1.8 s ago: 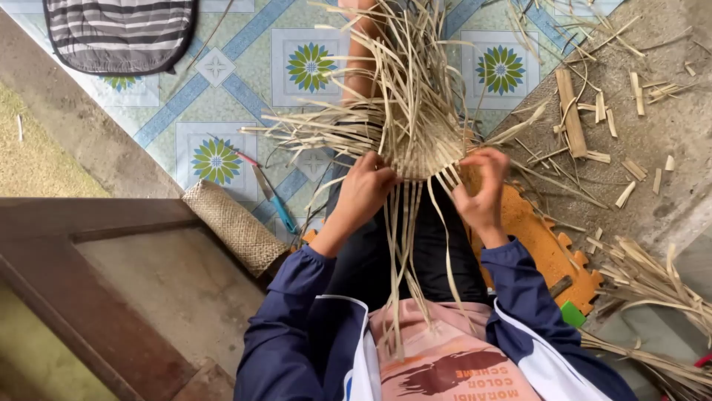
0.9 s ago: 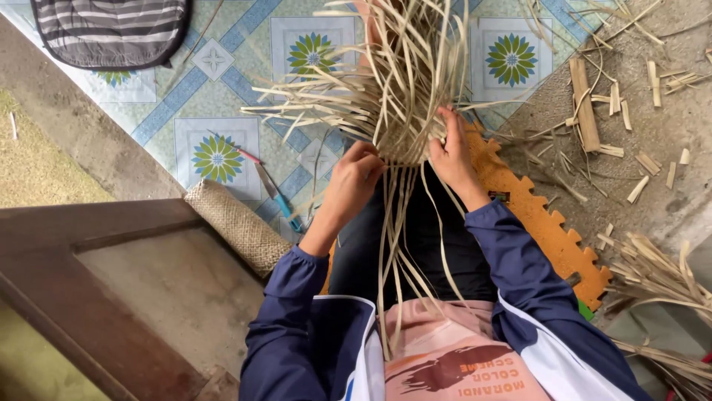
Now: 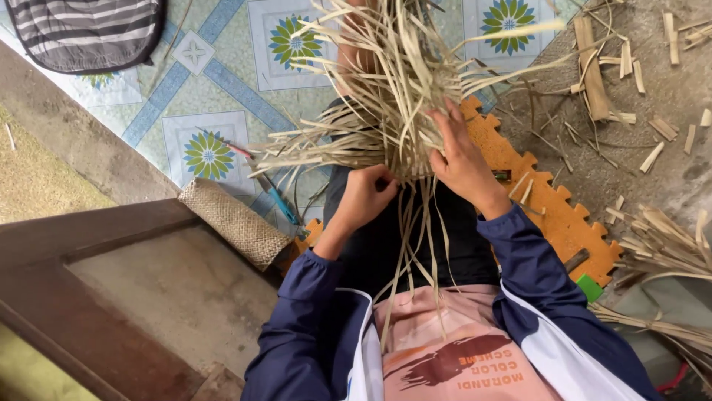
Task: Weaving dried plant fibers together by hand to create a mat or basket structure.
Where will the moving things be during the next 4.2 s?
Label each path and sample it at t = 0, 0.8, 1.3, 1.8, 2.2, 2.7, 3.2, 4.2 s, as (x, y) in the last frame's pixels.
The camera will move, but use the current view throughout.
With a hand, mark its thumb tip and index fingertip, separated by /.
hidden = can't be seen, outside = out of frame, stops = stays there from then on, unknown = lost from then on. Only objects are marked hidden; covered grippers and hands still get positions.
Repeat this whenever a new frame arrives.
partly woven straw basket with loose fiber strands: (406, 125) (415, 126) stops
left hand: (393, 185)/(391, 186) (392, 185)/(391, 186) (393, 183)/(386, 185) (393, 185)/(389, 181) (391, 183)/(391, 170) (391, 182)/(399, 176) stops
right hand: (438, 146)/(426, 108) (399, 171)/(405, 170) (394, 186)/(396, 188) (398, 184)/(401, 189) (400, 183)/(404, 182) (401, 173)/(404, 175) (403, 165)/(409, 172) (407, 184)/(404, 190)

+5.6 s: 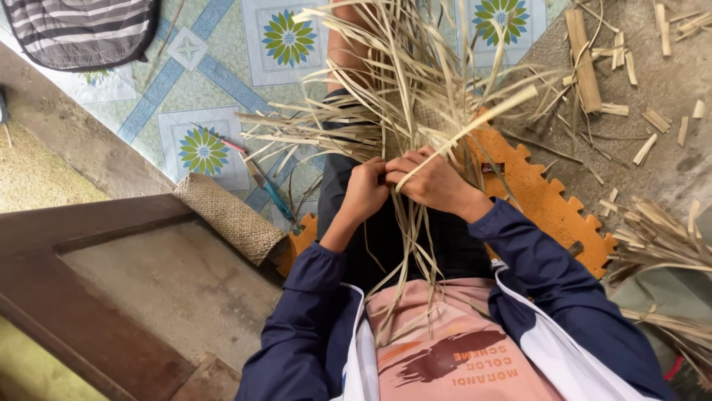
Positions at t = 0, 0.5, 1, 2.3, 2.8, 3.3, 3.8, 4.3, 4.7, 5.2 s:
partly woven straw basket with loose fiber strands: (409, 117) (406, 125) (417, 116) (419, 122) (425, 113) (411, 116) (413, 111) (424, 123) stops
left hand: (390, 181)/(394, 181) (402, 180)/(402, 176) (408, 182)/(408, 172) (403, 172)/(390, 181) (399, 172)/(387, 183) (413, 185)/(402, 183) (420, 178)/(405, 189) (405, 179)/(392, 185) (410, 184)/(391, 188) (408, 186)/(409, 174)
right hand: (388, 179)/(391, 179) (379, 67)/(398, 13) (417, 174)/(419, 167) (418, 185)/(410, 182) (425, 172)/(424, 181) (421, 165)/(421, 167) (422, 170)/(427, 131) (422, 203)/(418, 200) (431, 208)/(423, 200) (428, 187)/(429, 184)

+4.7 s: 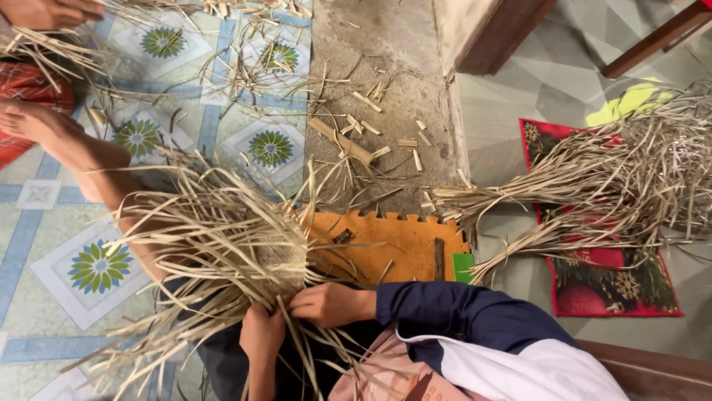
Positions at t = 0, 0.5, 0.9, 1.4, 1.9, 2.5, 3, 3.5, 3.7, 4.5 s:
left hand: (284, 304)/(272, 319) (278, 310)/(272, 301) (272, 309)/(279, 306) (271, 319)/(279, 305) (282, 309)/(283, 297) (278, 302)/(283, 295) (278, 306)/(279, 290) (280, 305)/(282, 287) (280, 309)/(287, 289) (283, 304)/(289, 294)
right hand: (306, 313)/(295, 313) (291, 300)/(291, 297) (291, 295)/(288, 294) (283, 297)/(286, 296) (288, 288)/(271, 270) (289, 293)/(283, 286) (285, 293)/(280, 289) (297, 299)/(286, 289) (293, 294)/(296, 295) (306, 297)/(303, 298)

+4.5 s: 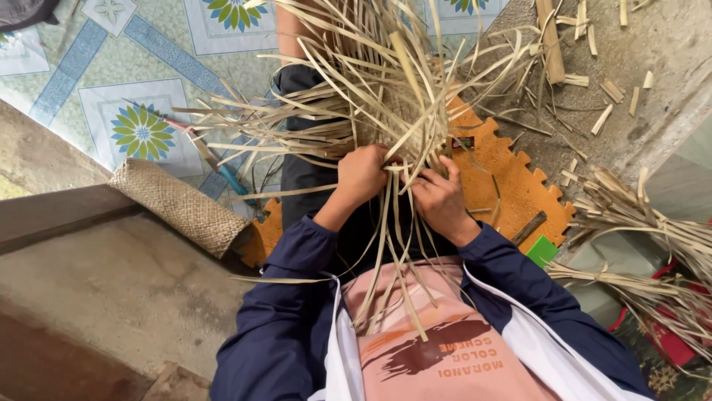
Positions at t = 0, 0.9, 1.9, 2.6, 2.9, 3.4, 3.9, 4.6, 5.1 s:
left hand: (384, 172)/(393, 167) (395, 170)/(396, 159) (400, 169)/(392, 160) (388, 173)/(361, 143) (397, 195)/(373, 186) (357, 179)/(356, 176) (359, 177)/(363, 180) (355, 176)/(354, 179) (363, 181)/(361, 183)
right hand: (411, 182)/(407, 180) (410, 175)/(400, 164) (389, 35)/(405, 5) (403, 170)/(408, 166) (398, 170)/(405, 168) (384, 173)/(392, 169) (366, 168)/(369, 163) (364, 188)/(366, 192) (368, 190)/(368, 190)

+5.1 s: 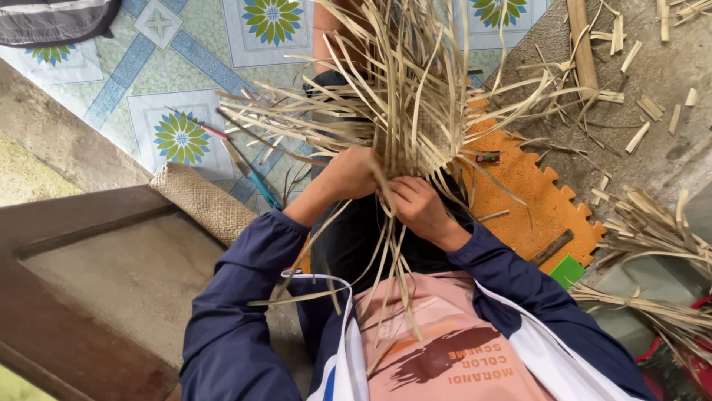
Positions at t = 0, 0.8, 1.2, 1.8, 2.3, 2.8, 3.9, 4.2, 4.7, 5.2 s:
left hand: (379, 181)/(377, 184) (375, 184)/(373, 187) (376, 183)/(375, 182) (386, 179)/(388, 180) (388, 180)/(397, 180) (386, 177)/(393, 179) (397, 183)/(401, 178) (395, 178)/(400, 175) (398, 176)/(403, 172) (408, 178)/(408, 179)
right hand: (384, 190)/(384, 191) (384, 191)/(384, 186) (396, 179)/(387, 176) (402, 169)/(402, 156) (402, 177)/(402, 154) (401, 189)/(400, 190) (407, 169)/(400, 164) (416, 182)/(412, 177) (413, 184)/(411, 177) (417, 172)/(411, 171)

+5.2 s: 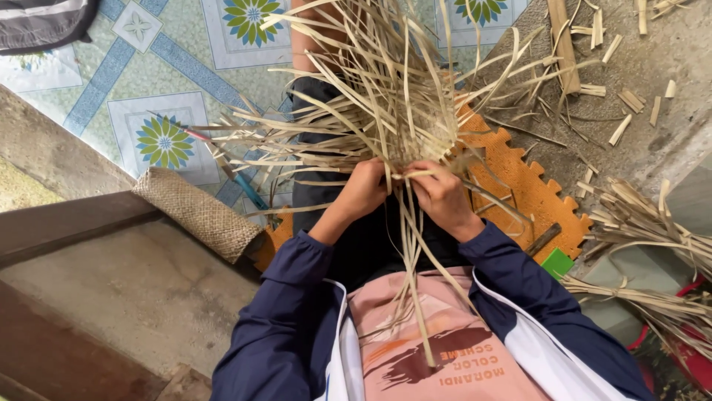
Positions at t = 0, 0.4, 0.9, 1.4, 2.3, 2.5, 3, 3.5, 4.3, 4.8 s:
left hand: (401, 181)/(401, 182) (394, 180)/(403, 177) (402, 179)/(407, 176) (413, 183)/(414, 175) (401, 186)/(413, 178) (406, 189)/(418, 177) (409, 187)/(424, 174) (404, 190)/(421, 173) (402, 191)/(422, 169) (408, 185)/(406, 182)
right hand: (409, 175)/(404, 174) (405, 184)/(418, 176) (413, 183)/(408, 177) (418, 181)/(413, 152) (427, 184)/(420, 184) (421, 170)/(424, 177) (426, 177)/(427, 144) (429, 182)/(428, 180) (425, 193)/(426, 197) (384, 211)/(398, 196)

